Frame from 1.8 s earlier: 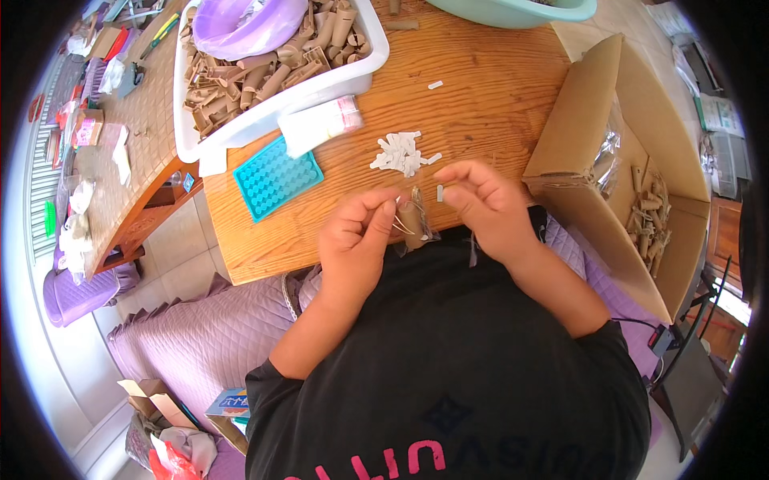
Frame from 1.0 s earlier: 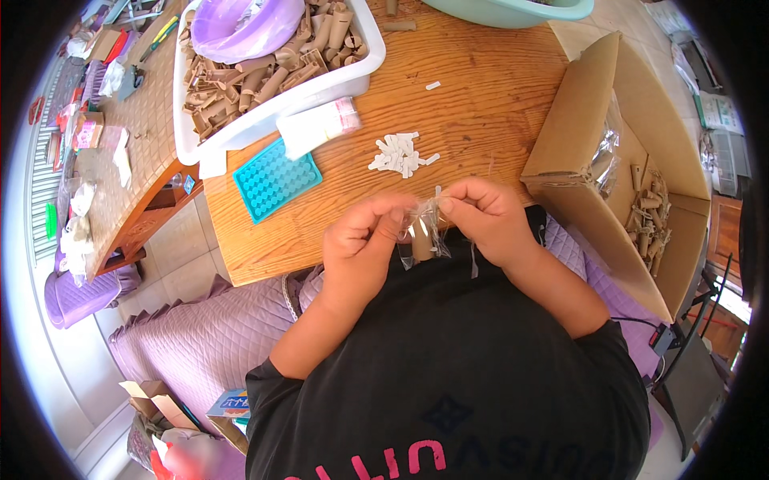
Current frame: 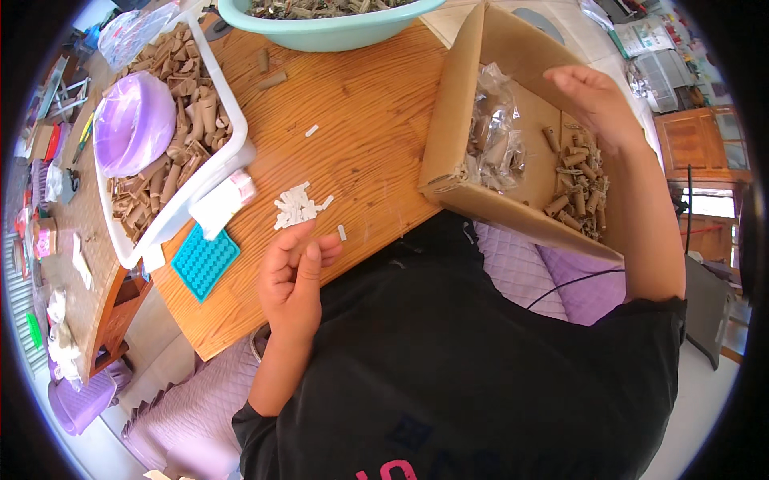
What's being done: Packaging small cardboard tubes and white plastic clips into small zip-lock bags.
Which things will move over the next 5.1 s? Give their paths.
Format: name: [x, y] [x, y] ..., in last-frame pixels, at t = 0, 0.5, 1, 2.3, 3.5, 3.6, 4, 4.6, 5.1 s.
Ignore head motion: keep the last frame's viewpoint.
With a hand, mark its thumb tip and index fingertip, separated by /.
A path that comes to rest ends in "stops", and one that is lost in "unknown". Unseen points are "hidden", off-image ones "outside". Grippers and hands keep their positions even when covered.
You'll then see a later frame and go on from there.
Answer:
brown cardboard tube with straw bundle: hidden [569, 116] [432, 245] [339, 248] [343, 255] [343, 256] [345, 252] [344, 255] [351, 222]
small clear plastic bag: hidden hidden hidden hidden hidden hidden [192, 241] [166, 267] [299, 252]
teal plastic grid tray: [204, 262] [204, 262] [204, 262] [204, 262] [227, 260] [227, 261] [213, 281] stops
white and pink pack of plastic bags: [222, 203] [222, 203] [222, 203] [222, 203] [229, 198] [228, 199] [207, 221] stops
left hand: [314, 247]/[309, 223] [317, 243]/[319, 224] [349, 254]/[342, 205] [328, 264]/[319, 237] [206, 212]/[202, 222] [205, 213]/[201, 222] [181, 248]/[176, 246] [157, 273]/[154, 264] [285, 262]/[282, 271]
right hand: [559, 75]/[551, 82] [565, 119]/[572, 129] [440, 287]/[452, 257] [367, 251]/[365, 245] unknown

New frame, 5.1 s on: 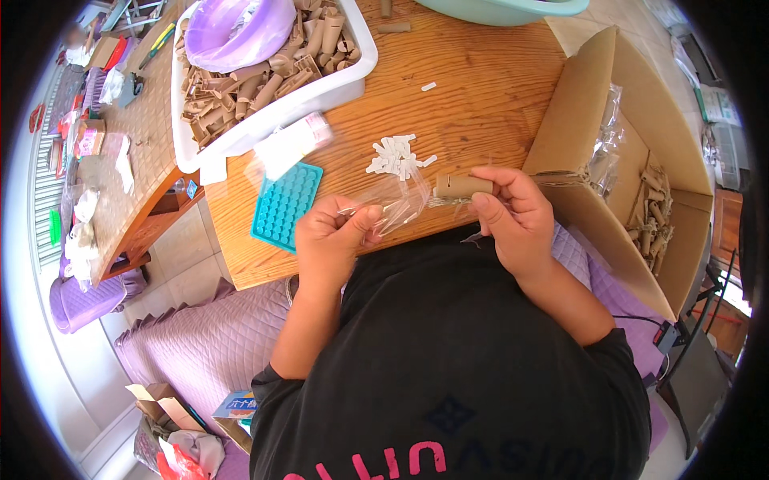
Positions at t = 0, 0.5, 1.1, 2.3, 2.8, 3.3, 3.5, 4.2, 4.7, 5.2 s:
brown cardboard tube with straw bundle: [461, 187] [453, 188] [433, 218] [426, 229] [422, 227] [418, 238] [418, 237] [418, 242] [397, 229] [421, 235]
small clear plastic bag: [390, 202] [405, 208] [425, 226] [426, 230] [425, 225] [423, 232] [422, 233] [419, 238] [400, 225] [422, 232]
left hand: [373, 208]/[365, 217] [390, 221]/[379, 224] [433, 244]/[435, 224] [432, 228]/[422, 192] [433, 241]/[412, 182] [419, 215]/[426, 196] [416, 208]/[427, 197] [412, 218]/[421, 205] [386, 210]/[396, 199] [402, 218]/[407, 206]
right hand: [475, 201]/[472, 174] [468, 197]/[464, 173] [448, 223]/[442, 203] [455, 205]/[457, 178] [453, 218]/[446, 189] [446, 217]/[448, 199] [441, 210]/[442, 195] [429, 211]/[433, 200] [503, 164]/[494, 160] [443, 212]/[437, 207]

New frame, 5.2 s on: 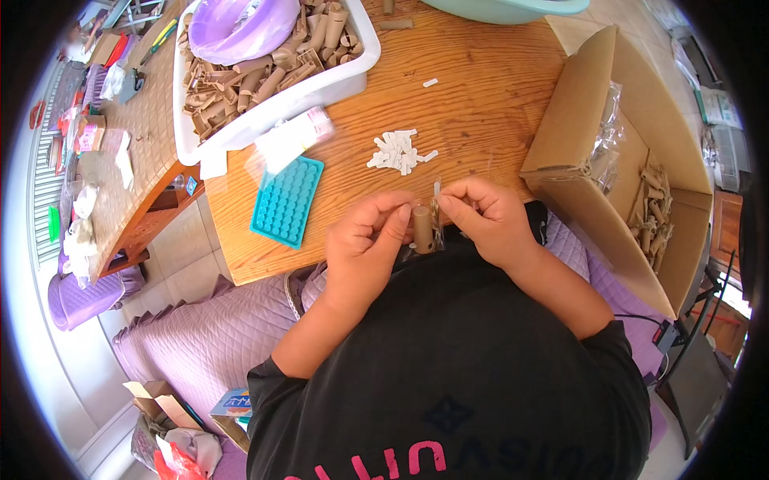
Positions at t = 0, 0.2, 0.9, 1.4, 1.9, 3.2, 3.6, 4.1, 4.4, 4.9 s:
brown cardboard tube with straw bundle: [423, 229] [430, 234] [503, 252] [634, 99] hidden hidden hidden hidden hidden hidden
small clear plastic bag: [424, 226] [429, 229] [501, 248] [634, 99] hidden hidden hidden hidden hidden hidden
brown cardboard tube with straw bundle: hidden hidden hidden hidden hidden [711, 169] [569, 179] [472, 181] [462, 187] [455, 193]
teal plastic grid tray: [287, 200] [287, 200] [287, 200] [263, 174] [258, 182] stops
left hand: [404, 211]/[409, 199] [403, 207]/[414, 201] [362, 205]/[327, 168] [278, 189]/[221, 157] [394, 171]/[384, 129] [414, 180]/[418, 144] [517, 266]/[524, 196] [449, 204]/[454, 200] [448, 199]/[448, 191] [440, 198]/[444, 174]
right hand: [444, 206]/[439, 201] [450, 197]/[446, 201] [533, 224]/[531, 228] [656, 96]/[651, 105] [624, 333]/[611, 296] [706, 177]/[707, 174] [579, 207]/[582, 181] [488, 192]/[478, 166] [478, 201]/[468, 171] [470, 208]/[461, 181]

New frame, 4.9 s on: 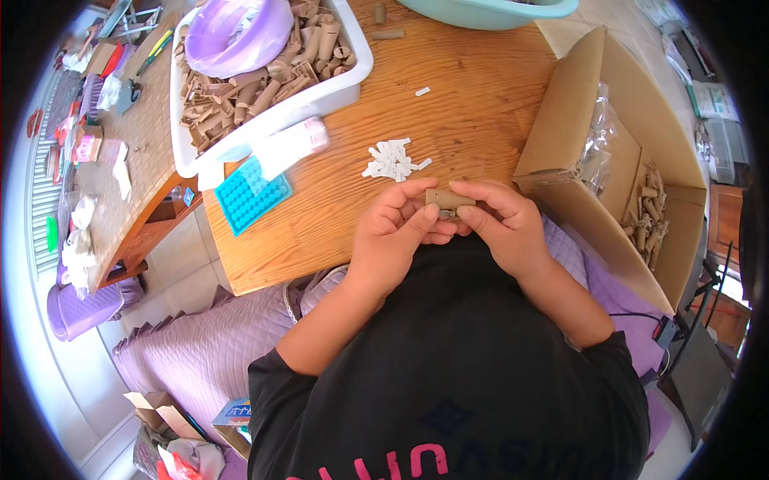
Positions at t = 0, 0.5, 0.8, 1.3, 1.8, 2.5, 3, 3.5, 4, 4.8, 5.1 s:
brown cardboard tube with straw bundle: [448, 200] [451, 199] [448, 199] [454, 187] [437, 194] [438, 195] [432, 215] [432, 215] [430, 212] [423, 205] [420, 202]
small clear plastic bag: hidden hidden [265, 163] [325, 190] [351, 221] [400, 215] [406, 234] [421, 241] [407, 243] [408, 229] [408, 229]
left hand: [433, 206]/[437, 183] [245, 161]/[230, 171] [248, 168]/[240, 178] [336, 205]/[334, 207] [346, 223]/[342, 227] [392, 220]/[387, 223] [418, 237]/[415, 220] [426, 238]/[427, 227] [417, 229]/[425, 229] [403, 218]/[418, 211] [398, 210]/[419, 214]
right hand: [463, 215]/[454, 188] [468, 209]/[467, 189] [464, 209]/[460, 187] [470, 199]/[469, 173] [458, 206]/[454, 181] [455, 212]/[459, 186] [451, 216]/[442, 201] [448, 210]/[437, 198] [446, 211]/[433, 191] [454, 215]/[453, 196] [459, 216]/[453, 194]

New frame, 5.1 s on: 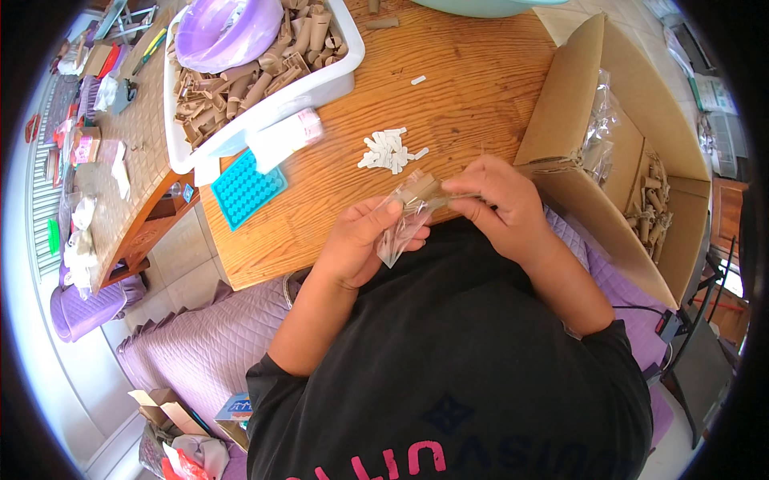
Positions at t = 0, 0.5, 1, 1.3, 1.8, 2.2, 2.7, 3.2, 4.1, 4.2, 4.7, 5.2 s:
brown cardboard tube with straw bundle: [417, 192] [421, 201] [421, 201] [423, 207] [427, 202] [426, 200] [429, 196] [435, 203] [442, 223] [440, 225] [436, 218] [433, 209]
small clear plastic bag: [405, 220] [407, 223] [406, 222] [408, 222] [413, 225] [414, 229] [413, 226] [422, 226] [425, 246] [424, 247] [421, 244] [424, 228]
left hand: [394, 201]/[416, 204] [393, 202]/[417, 215] [391, 202]/[419, 218] [387, 203]/[419, 226] [398, 204]/[425, 221] [407, 212]/[422, 218] [409, 209]/[424, 210] [426, 224]/[434, 212] [423, 228]/[440, 235] [420, 226]/[439, 234] [412, 220]/[435, 230] [420, 225]/[431, 214]
right hand: [457, 206]/[451, 183] [466, 208]/[457, 185] [462, 214]/[459, 199] [468, 209]/[465, 197] [454, 222]/[464, 213] [456, 212]/[466, 206] [453, 215]/[464, 208] [459, 209]/[463, 184] [457, 222]/[452, 206] [454, 223]/[452, 207] [456, 214]/[451, 185] [472, 211]/[474, 193]

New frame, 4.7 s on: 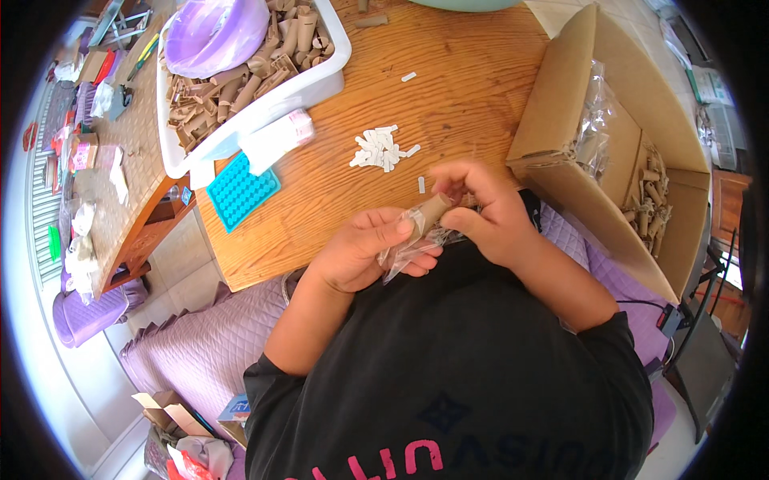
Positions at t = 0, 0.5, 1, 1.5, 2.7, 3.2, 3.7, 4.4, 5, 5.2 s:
brown cardboard tube with straw bundle: [427, 215] [424, 206] [428, 206] [412, 203] [414, 199] [416, 201] [415, 196] [421, 213] [429, 220] [426, 222]
small clear plastic bag: [412, 241] [415, 225] [413, 226] [412, 213] [411, 207] [416, 207] [421, 193] [423, 208] [430, 220] [428, 222]
left hand: [403, 218]/[427, 227] [410, 222]/[422, 211] [419, 221]/[427, 206] [415, 203]/[425, 192] [412, 192]/[422, 184] [416, 195]/[420, 187] [405, 185]/[420, 174] [404, 182]/[412, 180] [417, 204]/[425, 189] [414, 205]/[424, 191]
right hand: [447, 210]/[441, 181] [464, 207]/[466, 189] [447, 217]/[451, 192] [449, 192]/[443, 180] [433, 203]/[437, 200] [440, 198]/[441, 186] [439, 192]/[438, 179] [444, 192]/[436, 179] [424, 184]/[431, 175] [429, 175]/[435, 173]

